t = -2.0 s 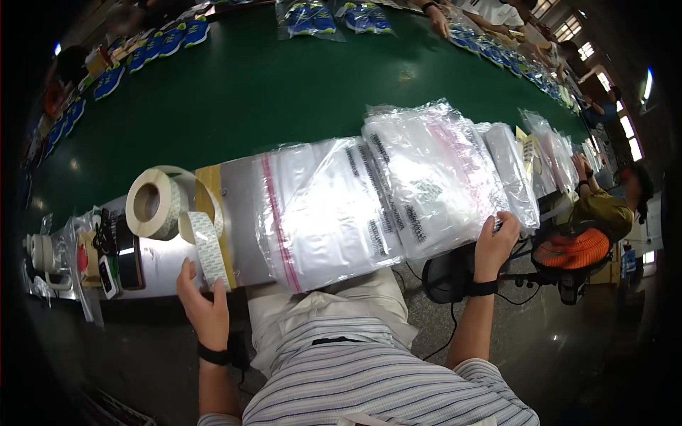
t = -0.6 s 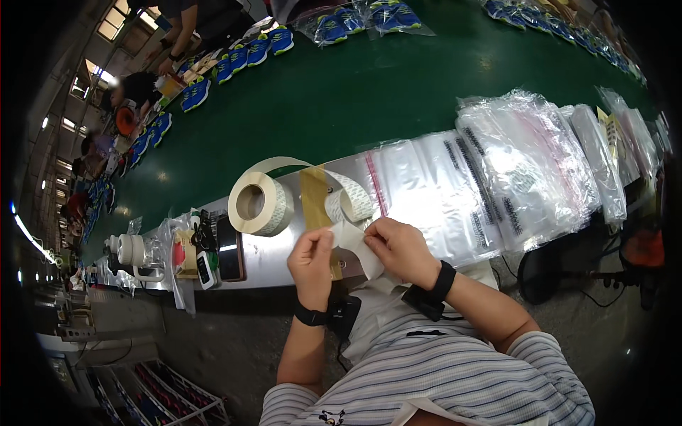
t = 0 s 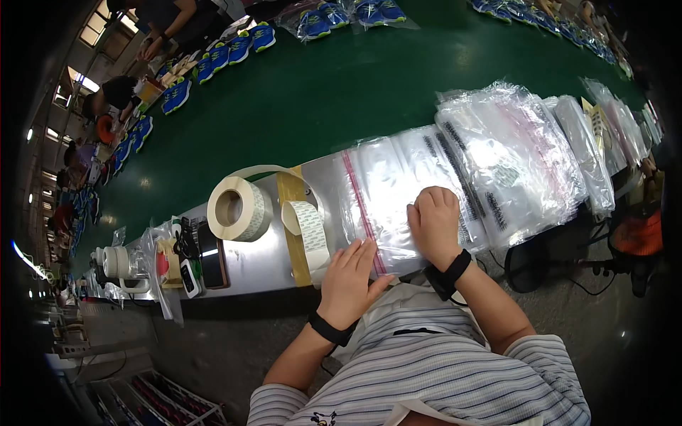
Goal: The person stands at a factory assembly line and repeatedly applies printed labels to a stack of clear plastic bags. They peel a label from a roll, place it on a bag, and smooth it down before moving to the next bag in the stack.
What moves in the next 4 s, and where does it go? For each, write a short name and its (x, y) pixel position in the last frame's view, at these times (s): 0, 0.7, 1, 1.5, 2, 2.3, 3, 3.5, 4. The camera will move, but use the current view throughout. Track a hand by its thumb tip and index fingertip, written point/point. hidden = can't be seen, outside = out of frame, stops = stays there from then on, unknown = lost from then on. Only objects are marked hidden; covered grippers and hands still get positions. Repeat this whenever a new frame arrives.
roll of printed labels: (238, 209) (238, 209) (238, 209) (238, 209) (235, 212) (234, 212) (226, 218) (235, 210) (235, 210)
clear plastic bag: (405, 200) (409, 198) (409, 200) (476, 156) (509, 158) stops
small white label: (363, 218) (410, 198) (423, 204) (442, 187) hidden hidden hidden hidden hidden
left hand: (390, 278)/(374, 243) (405, 189)/(422, 188) (413, 184)/(432, 190) (362, 231)/(364, 216) (312, 284)/(298, 273) (328, 260)/(323, 239) (328, 258)/(325, 252) (394, 273)/(381, 245) (365, 247)/(388, 234)
right hand: (407, 212)/(415, 205) (441, 200)/(438, 205) (430, 225)/(428, 215) (492, 174)/(480, 177) (526, 186)/(536, 159) (499, 187)/(509, 166) (335, 261)/(335, 255) (392, 218)/(402, 207) (401, 214)/(407, 210)

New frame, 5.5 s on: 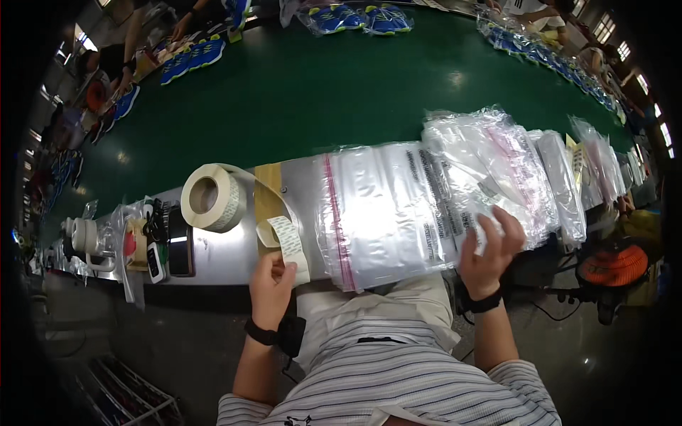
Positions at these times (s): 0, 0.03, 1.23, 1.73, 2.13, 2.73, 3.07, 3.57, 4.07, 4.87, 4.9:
clear plastic bag: (384, 215) (384, 215) (384, 215) (384, 215) (387, 207) (384, 207) (383, 208) (383, 209) (384, 210) (494, 182) (494, 182)
left hand: (291, 268)/(283, 258) (295, 266)/(287, 258) (292, 271)/(261, 243) (258, 237)/(261, 235) (354, 287)/(347, 251) (358, 284)/(350, 251) (351, 272)/(344, 249) (381, 195)/(390, 195) (325, 222)/(351, 221) (300, 256)/(270, 225) (303, 258)/(272, 224)
right hand: (478, 225)/(483, 213) (456, 220)/(456, 207) (319, 255)/(320, 248) (311, 240)/(319, 235) (364, 228)/(376, 215) (375, 221)/(385, 211) (379, 223)/(386, 215) (426, 202)/(420, 205) (394, 238)/(395, 222) (363, 254)/(360, 243) (341, 257)/(337, 248)

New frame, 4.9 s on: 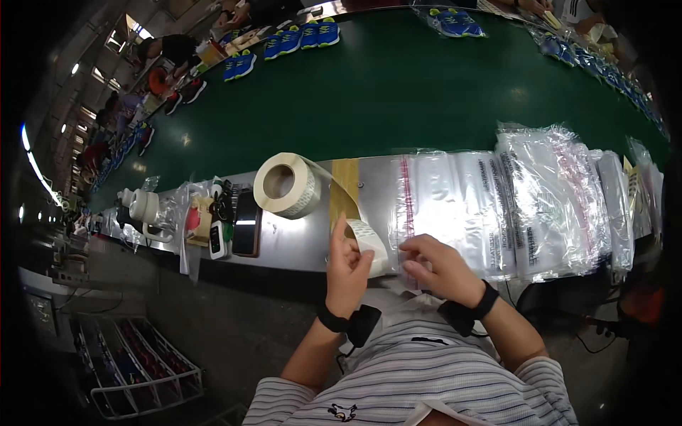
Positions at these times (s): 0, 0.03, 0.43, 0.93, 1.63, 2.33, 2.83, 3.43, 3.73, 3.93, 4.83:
clear plastic bag: (453, 215) (453, 215) (453, 215) (453, 215) (453, 215) (450, 213) (452, 215) (457, 213) (450, 203) (453, 210) (549, 199)
small white label: hidden hidden hidden (358, 238) (352, 241) hidden hidden (452, 209) (458, 211) hidden hidden
left hand: (366, 252)/(341, 219) (369, 254)/(343, 219) (366, 261)/(353, 244) (356, 245)/(355, 240) (358, 249)/(358, 231) unknown
right hand: (428, 256)/(425, 245) (406, 256)/(403, 247) (385, 247)/(383, 246) (367, 247)/(363, 241) (409, 218)/(416, 219) (423, 233)/(442, 219) (427, 233)/(440, 223) (490, 214)/(484, 219) (455, 249)/(459, 223) (463, 245)/(461, 228) (443, 254)/(438, 241)

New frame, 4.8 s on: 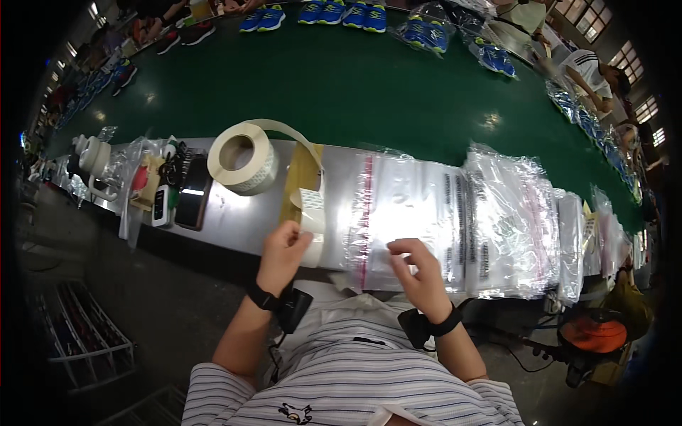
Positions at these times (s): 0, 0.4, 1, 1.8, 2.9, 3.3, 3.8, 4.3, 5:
clear plastic bag: (407, 224) (407, 224) (407, 224) (408, 219) (407, 208) (409, 206) (411, 219) (408, 217) (509, 224)
small white label: hidden hidden (316, 243) hidden (386, 251) (386, 248) (417, 228) (421, 219) hidden
left hand: (309, 237)/(307, 230) (332, 261)/(326, 257) (320, 246)/(316, 235) (376, 279)/(374, 245) (385, 249)/(365, 246) (381, 249)/(365, 241) (405, 219)/(417, 224) (416, 202)/(434, 221) (288, 254)/(277, 224)
right hand: (402, 258)/(398, 244) (333, 240)/(334, 230) (322, 244)/(325, 241) (394, 231)/(408, 226) (432, 222)/(425, 225) (430, 221)/(422, 223) (426, 236)/(422, 234) (427, 256)/(430, 240) (540, 276)/(545, 275)

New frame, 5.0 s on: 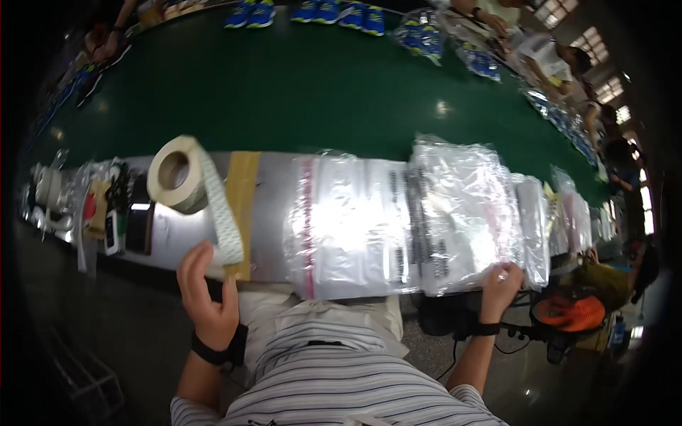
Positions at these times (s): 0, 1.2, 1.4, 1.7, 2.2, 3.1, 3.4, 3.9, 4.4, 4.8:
clear plastic bag: (352, 226) (352, 226) (352, 226) (352, 226) (352, 226) (354, 227) (359, 223) (353, 230) (464, 214) (465, 228)
small white label: hidden hidden hidden (250, 269) (295, 274) (369, 250) (393, 242) (372, 233) (454, 214) hidden
left hand: (230, 273)/(213, 243) (214, 271)/(225, 265) (244, 269)/(239, 263) (245, 262)/(245, 264) (285, 283)/(282, 276) (317, 297)/(310, 263) (370, 242)/(382, 240) (341, 197)/(362, 216) (295, 226)/(289, 206) (234, 266)/(217, 256)
right hand: (501, 267)/(507, 266) (251, 254)/(246, 248) (249, 253)/(239, 250) (260, 268)/(268, 261) (304, 275)/(309, 276) (364, 240)/(370, 239) (373, 243)/(371, 242) (363, 275)/(371, 241) (501, 242)/(496, 241) (386, 261)/(387, 249)

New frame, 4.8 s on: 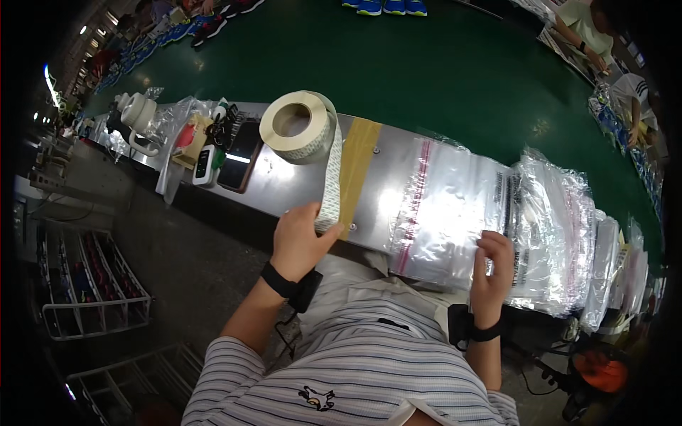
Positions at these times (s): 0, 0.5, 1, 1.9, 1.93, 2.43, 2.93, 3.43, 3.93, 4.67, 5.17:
clear plastic bag: (450, 213) (450, 213) (450, 213) (450, 213) (450, 213) (464, 208) (465, 198) (472, 195) (458, 206) (542, 236) (538, 230)
small white label: hidden hidden hidden (343, 206) (363, 216) (432, 229) (484, 239) hidden hidden hidden hidden
left hand: (334, 225)/(318, 211) (333, 185)/(331, 176) (290, 175)/(283, 160) (342, 210)/(351, 205) (354, 214)/(363, 208) (421, 272)/(423, 234) (479, 235)/(475, 232) (489, 212)/(492, 218) (445, 218)/(450, 221) (314, 212)/(303, 176) (323, 212)/(313, 175)
right hand: (481, 254)/(485, 242) (369, 229)/(365, 228) (416, 289)/(417, 288) (383, 251)/(394, 242) (392, 245)/(405, 235) (442, 232)/(461, 224) (468, 232)/(469, 229) (490, 237)/(490, 225) (485, 234)/(485, 231) (499, 253)/(521, 235) (574, 234)/(574, 235)

